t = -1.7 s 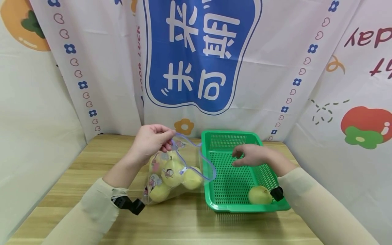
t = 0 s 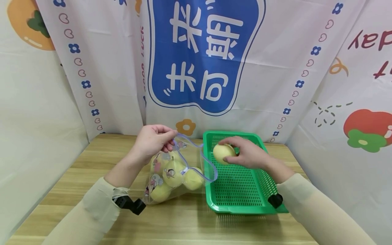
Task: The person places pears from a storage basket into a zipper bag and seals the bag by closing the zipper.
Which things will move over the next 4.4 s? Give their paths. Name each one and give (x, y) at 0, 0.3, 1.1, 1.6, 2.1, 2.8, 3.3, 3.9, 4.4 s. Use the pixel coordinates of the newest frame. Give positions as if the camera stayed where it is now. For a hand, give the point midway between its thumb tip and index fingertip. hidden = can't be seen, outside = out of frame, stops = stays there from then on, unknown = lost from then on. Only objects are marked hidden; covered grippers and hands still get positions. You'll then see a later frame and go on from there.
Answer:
yellow pear: (224, 153) (212, 141) (190, 157) (189, 159) (189, 159) (189, 159) (189, 159) (189, 159) hidden
clear zipper bag of pears: (176, 170) (176, 170) (177, 170) (177, 171) (177, 171) (178, 173) (180, 171) (180, 171) (165, 158)
left hand: (172, 135) (172, 135) (172, 135) (173, 136) (175, 140) (170, 166) (176, 187) (174, 182) (128, 141)
right hand: (216, 152) (206, 141) (189, 144) (203, 143) (198, 149) (198, 151) (198, 152) (197, 151) (197, 139)

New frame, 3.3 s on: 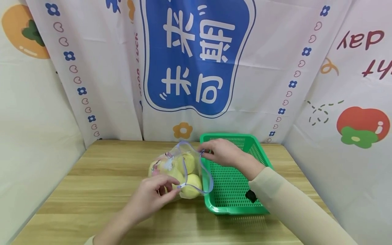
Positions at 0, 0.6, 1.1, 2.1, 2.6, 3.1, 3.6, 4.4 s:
clear zipper bag of pears: (178, 174) (177, 173) (162, 161) (164, 170) (171, 171) (170, 173) (167, 173) (164, 173)
left hand: (174, 189) (171, 185) (124, 145) (130, 135) (147, 133) (148, 134) (137, 136) (128, 139)
right hand: (194, 154) (194, 153) (193, 141) (200, 144) (173, 133) (154, 137) (177, 145) (205, 148)

